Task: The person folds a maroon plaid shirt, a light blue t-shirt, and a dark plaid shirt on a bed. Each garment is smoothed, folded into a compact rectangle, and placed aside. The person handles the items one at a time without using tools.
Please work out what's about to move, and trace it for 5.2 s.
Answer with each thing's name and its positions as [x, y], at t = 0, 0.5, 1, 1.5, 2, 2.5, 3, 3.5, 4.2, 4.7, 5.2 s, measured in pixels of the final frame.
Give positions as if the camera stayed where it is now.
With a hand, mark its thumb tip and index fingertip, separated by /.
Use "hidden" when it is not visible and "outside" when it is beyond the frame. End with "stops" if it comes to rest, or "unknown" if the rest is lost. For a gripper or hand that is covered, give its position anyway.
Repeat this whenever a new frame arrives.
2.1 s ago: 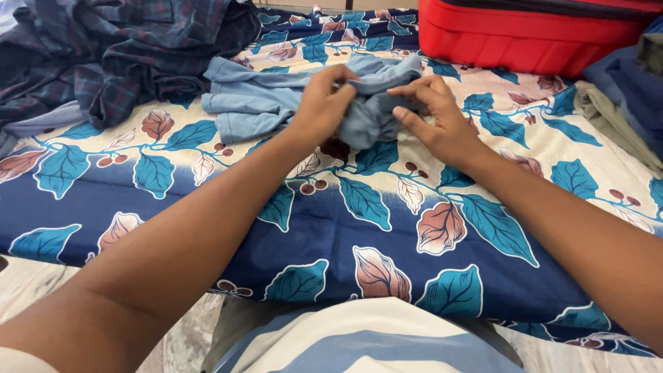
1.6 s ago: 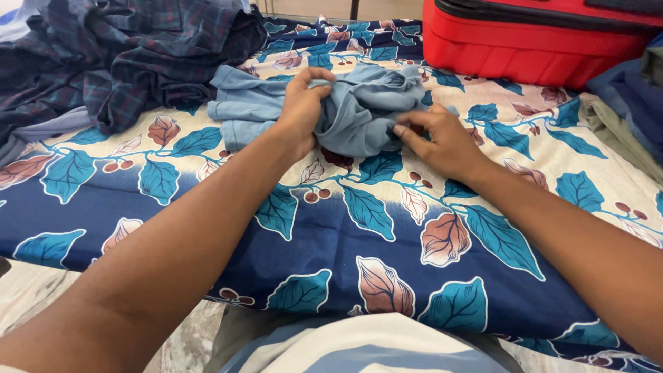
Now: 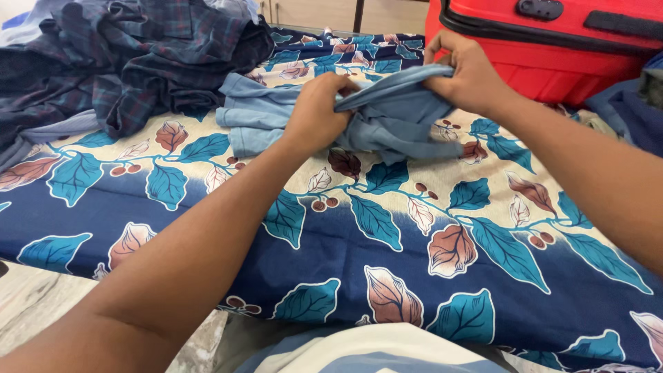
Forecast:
light blue t-shirt: [352, 114] [400, 90] [326, 102] [292, 113] [283, 115] [307, 119] [320, 113] [377, 103] [397, 156] [380, 142] [387, 141]
left hand: [350, 108]/[356, 83] [320, 49]/[332, 57] [284, 53]/[275, 13] [223, 102]/[212, 79] [341, 116]/[337, 99] [336, 70]/[325, 59] [345, 79]/[332, 64] [366, 89]/[345, 107] [341, 125]/[350, 104] [308, 62]/[301, 44] [281, 87]/[275, 76]
right hand: [422, 78]/[429, 68] [525, 54]/[531, 39] outside [344, 99]/[365, 90] [381, 96]/[379, 91] [373, 72]/[369, 39] [412, 73]/[408, 47] [585, 47]/[573, 49] [444, 116]/[439, 118] [427, 116]/[423, 116] [443, 113]/[448, 110]

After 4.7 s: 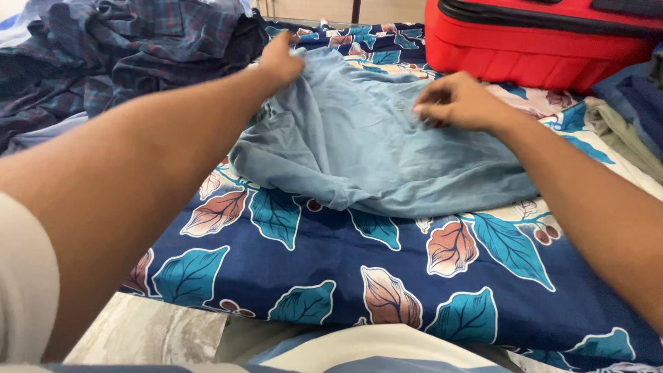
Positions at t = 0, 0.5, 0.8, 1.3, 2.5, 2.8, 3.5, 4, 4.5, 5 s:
light blue t-shirt: [378, 140] [385, 138] [386, 138] [392, 134] [394, 135] [384, 146] [388, 127] [378, 115] [377, 127] [377, 117]
left hand: [302, 61]/[294, 42] [275, 88]/[268, 77] [263, 93]/[269, 82] [270, 99]/[284, 90] [261, 92]/[269, 76] [232, 95]/[239, 83] [268, 82]/[253, 70] [276, 79]/[273, 63] [292, 116]/[294, 91] [367, 181]/[376, 159]
right hand: [424, 111]/[421, 112] [442, 107]/[447, 104] [426, 67]/[431, 72] [424, 34]/[426, 41] [535, 92]/[547, 74] [372, 115]/[369, 102] [259, 138]/[278, 124] [265, 157]/[256, 135] [389, 183]/[382, 159] [405, 180]/[391, 153]

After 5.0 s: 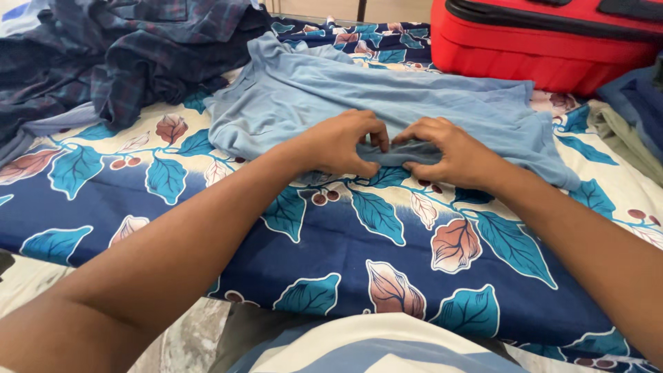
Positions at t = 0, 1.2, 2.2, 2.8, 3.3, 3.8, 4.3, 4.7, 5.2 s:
light blue t-shirt: [383, 109] [385, 110] [393, 113] [395, 110] [398, 119] [401, 112] [405, 121] [396, 109] [390, 148]
left hand: [373, 173]/[382, 151] [272, 128]/[280, 118] [286, 113]/[279, 99] [301, 117]/[302, 91] [352, 161]/[353, 137] [361, 137]/[349, 125] [336, 122]/[328, 100] [268, 134]/[266, 122] [288, 132]/[278, 140]
right hand: [410, 172]/[396, 145] [444, 154]/[428, 147] [449, 162]/[439, 157] [479, 174]/[450, 149] [543, 188]/[538, 152] [586, 135]/[589, 138] [537, 134]/[551, 115] [482, 168]/[478, 156] [479, 159]/[475, 162]

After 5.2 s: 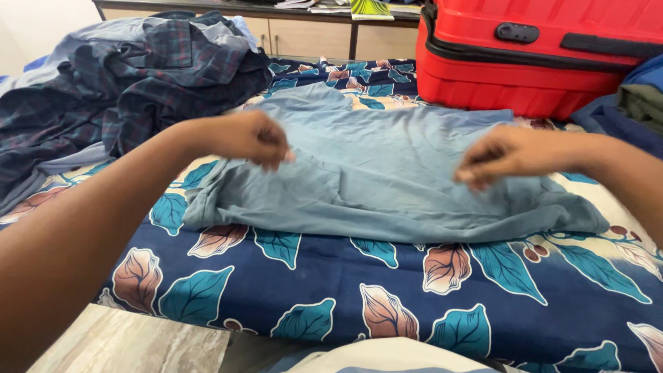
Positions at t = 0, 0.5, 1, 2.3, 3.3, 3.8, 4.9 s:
left hand: [287, 158]/[278, 166] [338, 129]/[331, 115] [336, 127]/[332, 116] [338, 125]/[327, 117] [327, 131]/[320, 124] [301, 106]/[287, 109] [304, 125]/[277, 114]
right hand: [467, 180]/[464, 182] [337, 97]/[342, 95] [349, 46]/[330, 66] [417, 116]/[409, 105] [519, 124]/[512, 114] [522, 126]/[522, 117] [451, 133]/[464, 118]

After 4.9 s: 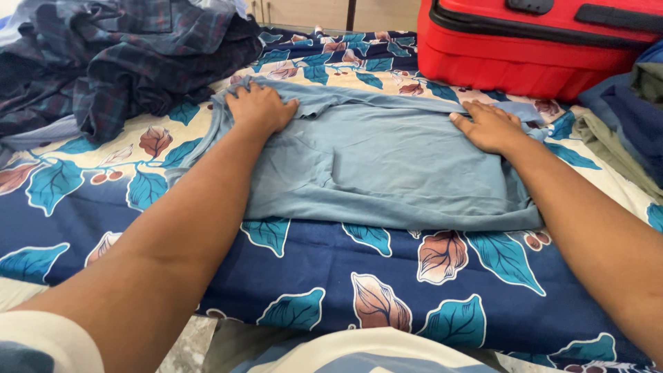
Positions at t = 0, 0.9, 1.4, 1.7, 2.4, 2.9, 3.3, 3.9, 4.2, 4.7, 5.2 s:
light blue t-shirt: [378, 155] [357, 153] [315, 152] [308, 146] [287, 163] [322, 132] [361, 124] [357, 119] [343, 136] [340, 140] [334, 141]
left hand: [295, 105]/[267, 93] [543, 205]/[541, 192] [388, 104]/[387, 102] [217, 117]/[208, 111] [290, 114]/[299, 79] [305, 95]/[296, 75] [320, 91]/[323, 73] [310, 73]/[314, 56] [266, 106]/[283, 89] [335, 105]/[343, 93] [333, 127]/[325, 103]
right hand: [451, 118]/[464, 102] [493, 109]/[501, 99] [431, 8]/[437, 15] [295, 0]/[287, 4] [340, 110]/[359, 102] [390, 74]/[388, 65] [418, 104]/[430, 83] [417, 90]/[423, 80] [402, 152]/[406, 134] [352, 123]/[356, 94] [355, 150]/[368, 117]

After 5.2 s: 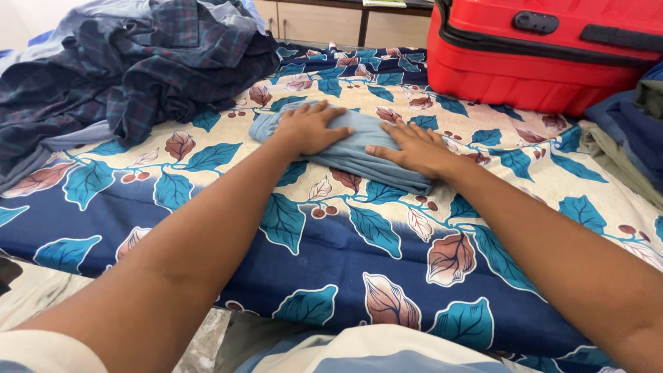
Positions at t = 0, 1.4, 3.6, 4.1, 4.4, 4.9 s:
light blue t-shirt: [350, 145] [346, 135] hidden outside hidden hidden
dark plaid shirt: [143, 73] [143, 73] [143, 73] [143, 73] [143, 73] [119, 50]
left hand: [350, 132]/[342, 109] [312, 88]/[319, 89] [403, 150]/[416, 124] [353, 121]/[364, 100] [252, 87]/[257, 66] [199, 78]/[172, 45]
right hand: [371, 154]/[383, 123] [409, 91]/[380, 111] unknown

